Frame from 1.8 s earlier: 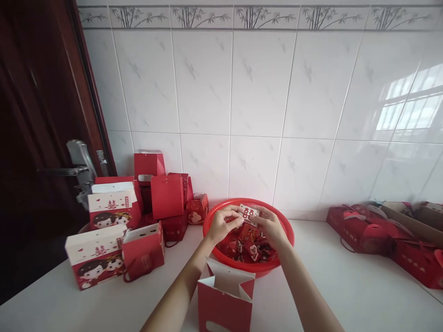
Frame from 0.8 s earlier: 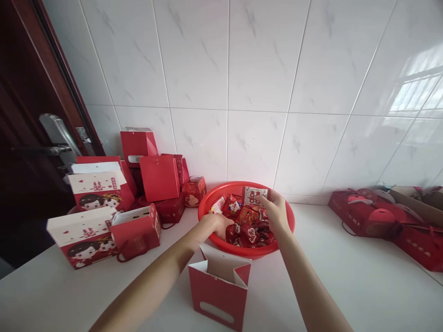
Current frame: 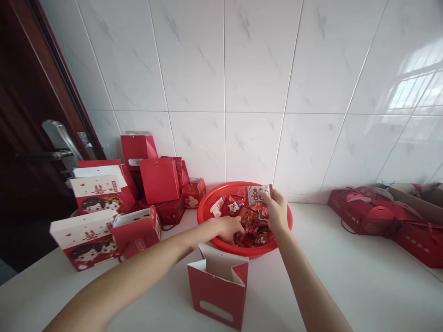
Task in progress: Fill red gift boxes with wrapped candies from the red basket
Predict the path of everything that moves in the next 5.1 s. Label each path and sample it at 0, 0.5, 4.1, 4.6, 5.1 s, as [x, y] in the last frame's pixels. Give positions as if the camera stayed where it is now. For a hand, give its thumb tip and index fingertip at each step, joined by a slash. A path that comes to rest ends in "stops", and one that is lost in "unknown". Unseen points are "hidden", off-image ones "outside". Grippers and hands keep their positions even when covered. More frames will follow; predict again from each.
white candy packet with red print: [258, 195] [266, 194] [276, 196] stops
left hand: [232, 250]/[239, 245] [240, 220]/[242, 217] [228, 226]/[234, 213] [250, 217]/[252, 217] [252, 204]/[251, 202]
right hand: [260, 189]/[262, 193] [266, 188]/[267, 190] [274, 189]/[278, 191] stops

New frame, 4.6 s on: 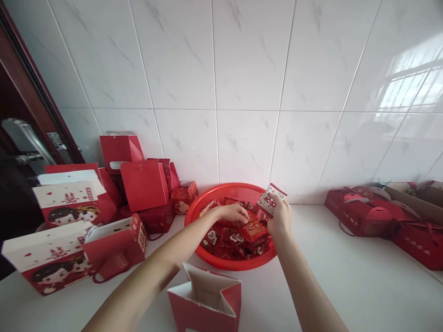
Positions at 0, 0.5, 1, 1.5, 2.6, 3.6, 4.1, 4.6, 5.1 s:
white candy packet with red print: [272, 199] [272, 199] [272, 199] [270, 199] [285, 200] [281, 200] [279, 200] [272, 200] [263, 198]
small dark red wrapped candy: hidden hidden hidden hidden hidden [260, 234] [258, 211] [247, 188] [255, 194]
left hand: [245, 222]/[247, 222] [247, 208]/[247, 206] [251, 230]/[247, 225] unknown
right hand: [269, 193]/[273, 195] [270, 196]/[273, 196] [272, 198]/[275, 197] [273, 194]/[273, 194] [289, 198]/[288, 197] [285, 196]/[285, 198] [283, 194]/[283, 198] [271, 194]/[273, 195] [250, 199]/[256, 194]

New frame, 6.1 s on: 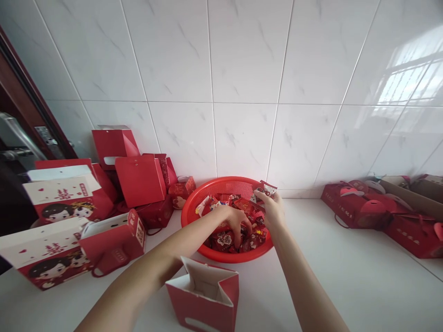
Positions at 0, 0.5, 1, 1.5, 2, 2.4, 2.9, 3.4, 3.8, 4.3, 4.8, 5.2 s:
white candy packet with red print: [267, 191] [267, 191] [268, 191] [268, 191] [268, 189] [267, 189] [268, 189] [269, 189] [267, 189] [257, 192] [248, 196] [250, 192]
red candy packet with black and white emblem: hidden hidden hidden hidden hidden hidden hidden [234, 193] [237, 183] [240, 188] [235, 193] [237, 192]
left hand: [236, 248]/[250, 238] [242, 244]/[242, 241] [243, 211]/[240, 209] [237, 206]/[236, 200] [227, 217]/[235, 207] [234, 205]/[235, 202] [230, 212]/[230, 204] [241, 195]/[234, 195] [244, 186]/[244, 183] [240, 197]/[236, 175] [236, 197]/[238, 188] [237, 195]/[237, 184]
right hand: [254, 190]/[261, 189] [255, 189]/[261, 189] [255, 189]/[262, 190] [256, 189]/[262, 189] [255, 189]/[262, 189] [256, 188]/[262, 188] [256, 189]/[262, 189] [255, 189]/[261, 188] [254, 187]/[258, 188] [245, 189]/[247, 188] [232, 202]/[239, 193] [240, 192]/[243, 190]

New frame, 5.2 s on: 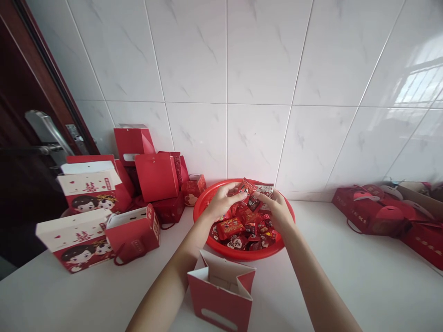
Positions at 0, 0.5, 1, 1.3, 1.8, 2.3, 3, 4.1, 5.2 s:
white candy packet with red print: [263, 192] [263, 194] [263, 193] [277, 193] [279, 192] [278, 191] [272, 191] [275, 213] [276, 221]
red candy packet with black and white emblem: [250, 191] [249, 192] [253, 194] [265, 193] [266, 192] [266, 192] [261, 196] [259, 226] [262, 240]
small red wrapped candy: hidden hidden hidden hidden hidden [260, 222] [221, 199] [213, 217] [210, 224]
left hand: [250, 194]/[249, 183] [251, 198]/[247, 185] [255, 202]/[250, 193] [252, 205]/[250, 201] [257, 231]/[263, 232] [255, 232]/[262, 228] [230, 209]/[230, 194] [237, 220]/[236, 199] [240, 227]/[247, 219]
right hand: [253, 191]/[255, 189] [254, 192]/[255, 188] [252, 196]/[255, 189] [265, 189]/[272, 188] [266, 188]/[274, 189] [266, 188]/[273, 189] [263, 192]/[263, 190] [260, 221]/[252, 207] [259, 235]/[250, 214]

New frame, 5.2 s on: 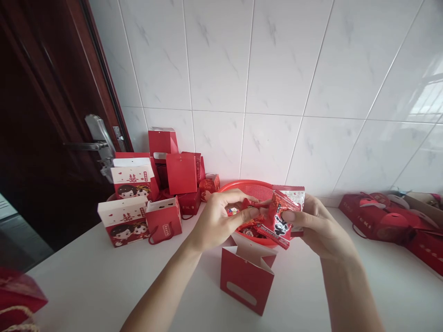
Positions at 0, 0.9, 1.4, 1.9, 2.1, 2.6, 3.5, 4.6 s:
open red gift box with oval window: [246, 276] [246, 276] [248, 275] [253, 263] [248, 263] [248, 265] stops
white candy packet with red print: [291, 205] [293, 202] [294, 210] [275, 219] [272, 219] [269, 225] hidden [253, 230]
red candy packet with black and white emblem: [280, 218] [285, 217] [280, 224] [258, 227] [257, 223] [256, 234] hidden hidden
small red wrapped candy: [239, 207] [248, 205] [244, 237] [235, 223] [234, 219] [234, 218] [238, 217] [239, 215]
left hand: [263, 210]/[266, 206] [261, 206]/[261, 215] [250, 246]/[252, 247] [243, 230]/[242, 236] [243, 227]/[243, 230] [242, 225]/[241, 227] [247, 225]/[246, 225] [244, 223]/[238, 229]
right hand: [279, 213]/[270, 201] [284, 210]/[274, 201] [279, 226]/[274, 214] [257, 225]/[256, 219] [257, 226]/[251, 219] [260, 234]/[249, 225] unknown

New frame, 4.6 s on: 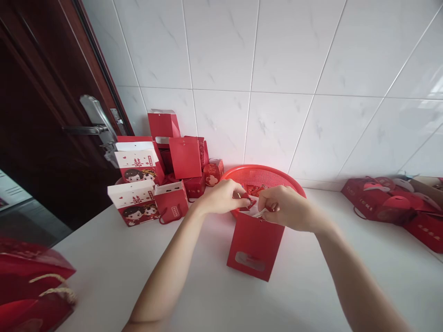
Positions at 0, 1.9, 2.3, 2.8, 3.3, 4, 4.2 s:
open red gift box with oval window: [255, 243] [262, 249] [269, 252] [265, 251] [268, 257] stops
white candy packet with red print: [258, 210] [258, 268] [265, 275] [255, 271] hidden hidden hidden
small red wrapped candy: [245, 197] [252, 204] [254, 203] [255, 212] [256, 227] [267, 182] [270, 182]
left hand: [250, 204]/[244, 210] [258, 212]/[237, 208] [259, 212]/[253, 216] [260, 220]/[251, 225] [258, 234]/[259, 237] [272, 187]/[266, 187] [276, 186]/[272, 183]
right hand: [268, 215]/[262, 217] [256, 247]/[262, 230] [267, 242]/[268, 237] [278, 204]/[277, 206] [280, 183]/[280, 184] [272, 180]/[270, 189] [274, 180]/[274, 187]

